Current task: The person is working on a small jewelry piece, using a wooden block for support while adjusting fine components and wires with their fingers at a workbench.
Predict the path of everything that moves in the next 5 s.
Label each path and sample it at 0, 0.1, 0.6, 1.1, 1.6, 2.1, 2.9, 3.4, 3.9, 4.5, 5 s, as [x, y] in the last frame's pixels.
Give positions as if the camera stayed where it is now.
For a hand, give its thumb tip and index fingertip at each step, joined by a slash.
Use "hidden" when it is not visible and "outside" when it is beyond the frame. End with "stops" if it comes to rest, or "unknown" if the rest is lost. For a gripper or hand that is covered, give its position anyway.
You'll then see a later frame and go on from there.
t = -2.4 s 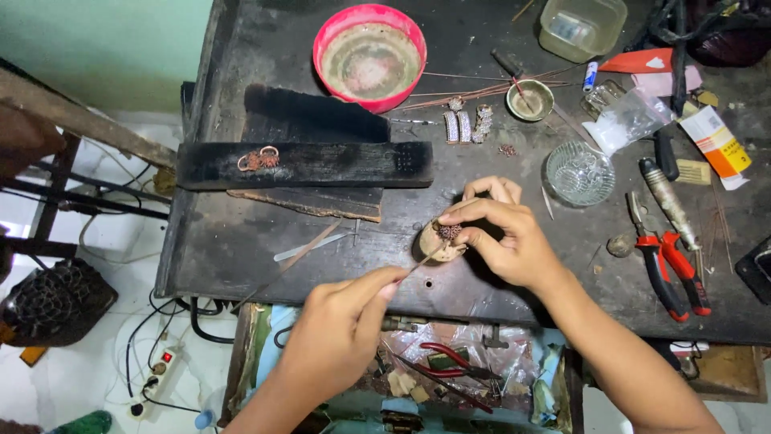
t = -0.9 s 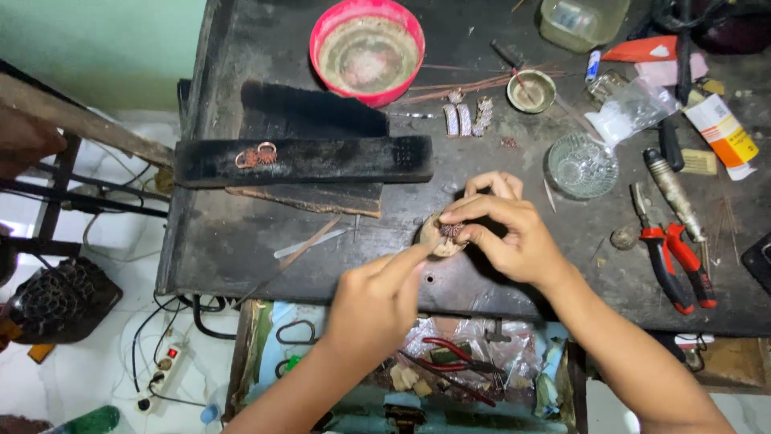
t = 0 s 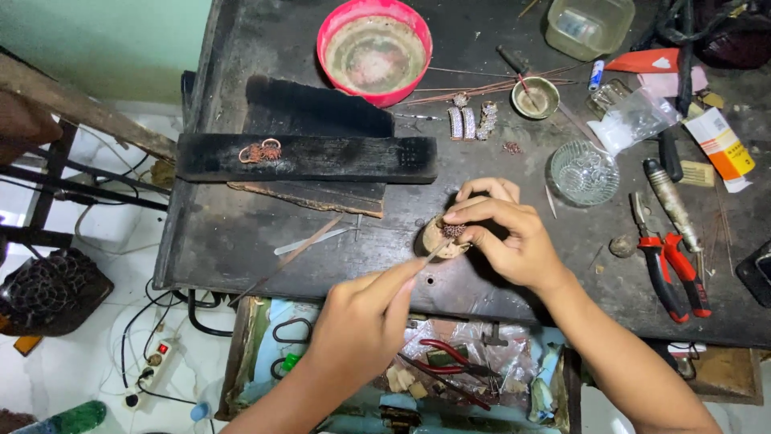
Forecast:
left hand: [408, 286]/[421, 261] [419, 260]/[439, 250] [394, 284]/[418, 273] [412, 266]/[435, 252] [394, 284]/[415, 272] [413, 264]/[434, 243] [403, 290]/[421, 272] [423, 260]/[445, 249] [410, 261]/[431, 249] [396, 272]/[421, 249] [405, 269]/[426, 254]

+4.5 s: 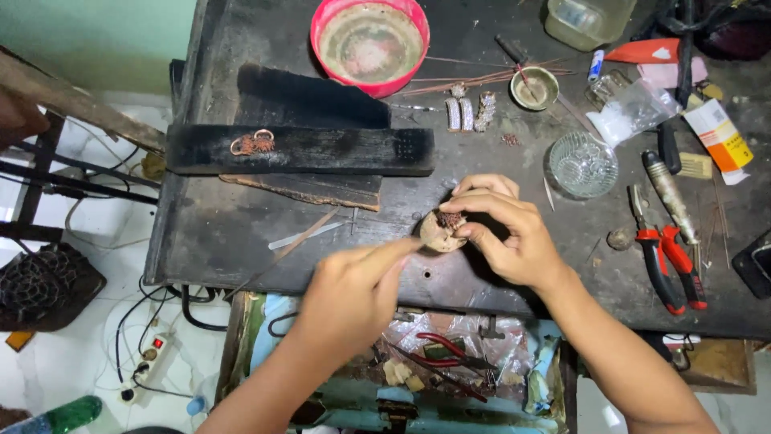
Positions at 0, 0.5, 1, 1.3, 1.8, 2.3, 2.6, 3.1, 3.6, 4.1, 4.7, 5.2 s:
left hand: [395, 266]/[419, 243] [404, 263]/[425, 248] [399, 264]/[419, 247] [391, 280]/[415, 271] [406, 258]/[424, 246] [389, 272]/[409, 256] [401, 264]/[422, 253] [409, 260]/[426, 248] [397, 274]/[419, 254] [410, 260]/[430, 245] stops

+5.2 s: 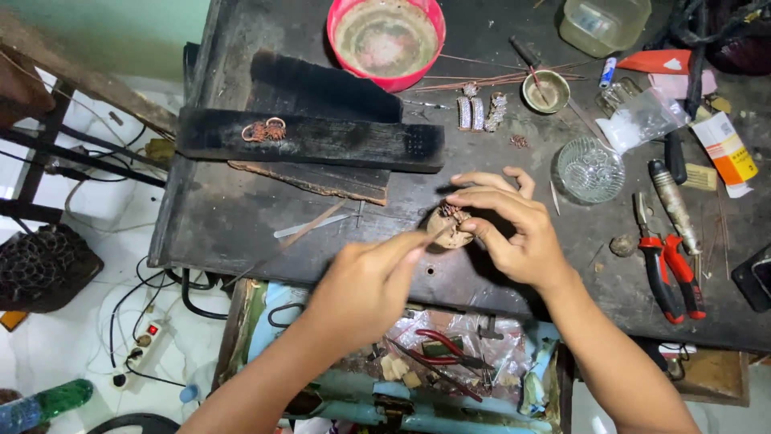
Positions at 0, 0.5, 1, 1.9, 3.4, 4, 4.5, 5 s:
thin metal needle file: [440, 231] [437, 236] [439, 240] [445, 228] [428, 242] [430, 244] [444, 226] [434, 245]
left hand: [414, 255]/[436, 240] [413, 259]/[431, 242] [411, 266]/[431, 254] [423, 250]/[437, 235] [399, 260]/[420, 250] [396, 263]/[414, 259] [419, 247]/[435, 232] [401, 267]/[419, 266]

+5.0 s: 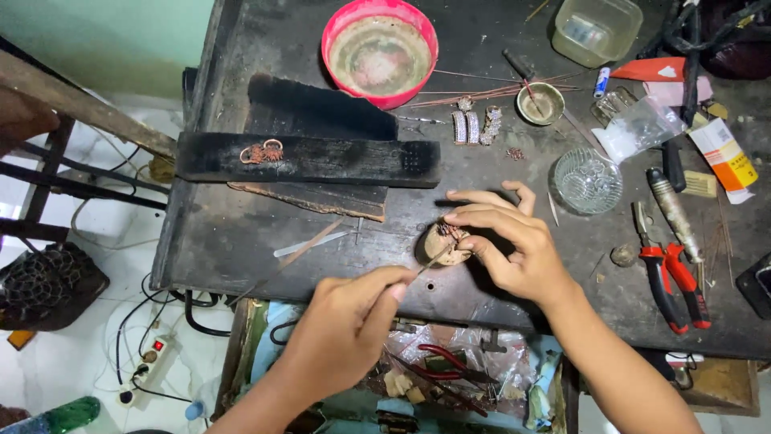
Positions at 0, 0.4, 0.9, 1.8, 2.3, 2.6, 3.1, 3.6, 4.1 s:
thin metal needle file: [431, 262] [433, 258] [438, 248] [442, 243] [432, 260] [431, 261] [445, 240] [438, 245] [433, 256]
left hand: [399, 286]/[417, 283] [410, 282]/[430, 271] [417, 268]/[438, 260] [422, 263]/[434, 252] [406, 281]/[424, 275] [399, 283]/[423, 274] [423, 261]/[439, 251] [418, 264]/[435, 255] [400, 281]/[417, 267]

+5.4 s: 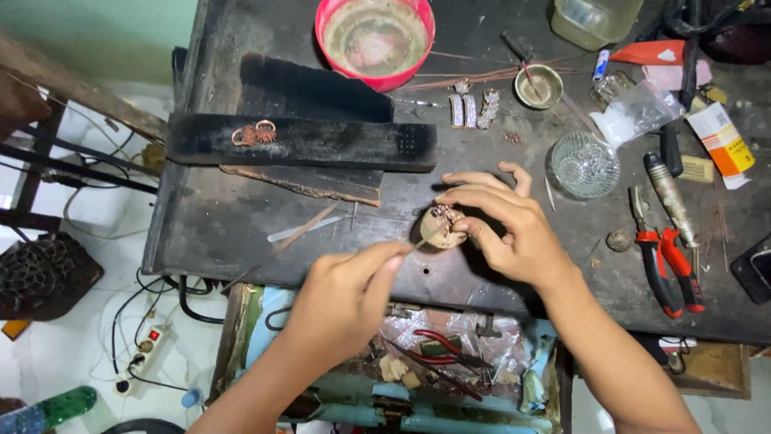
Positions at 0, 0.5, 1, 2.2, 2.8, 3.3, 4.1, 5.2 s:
thin metal needle file: [426, 239] [435, 222] [424, 241] [419, 242] [432, 231] [425, 237] [444, 222] [430, 239]
left hand: [392, 261]/[412, 249] [404, 243]/[422, 227] [396, 266]/[413, 247] [394, 263]/[408, 248] [411, 251]/[430, 238] [401, 258]/[415, 245] [423, 238]/[442, 233] [401, 264]/[422, 254]

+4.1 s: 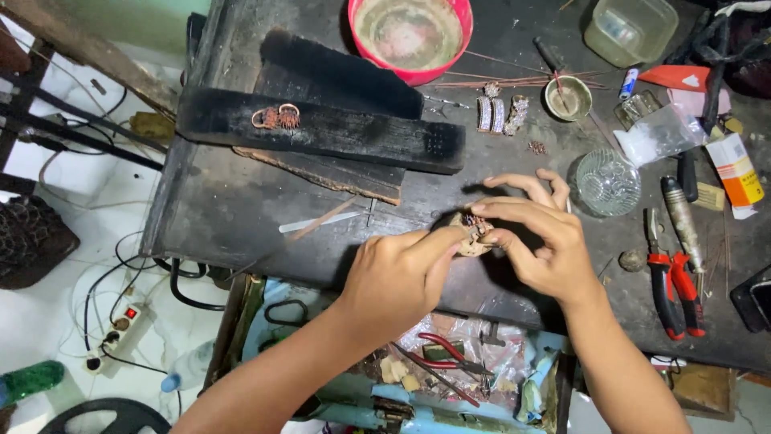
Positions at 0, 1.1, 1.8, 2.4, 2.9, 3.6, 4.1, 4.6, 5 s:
thin metal needle file: [472, 231] [457, 248] [450, 253] [454, 243] [452, 241] [461, 228] [448, 245] [455, 228] [454, 230]
ornate copper jewelry piece: [477, 224] [472, 223] [470, 221] [467, 222] [466, 222] [465, 218] stops
left hand: [449, 247]/[469, 242] [428, 272]/[445, 262] [419, 270]/[437, 269] [429, 257]/[446, 253] [427, 259]/[442, 249] [432, 247]/[453, 232] [417, 263]/[435, 254] [426, 242]/[442, 232] [424, 248]/[441, 235]

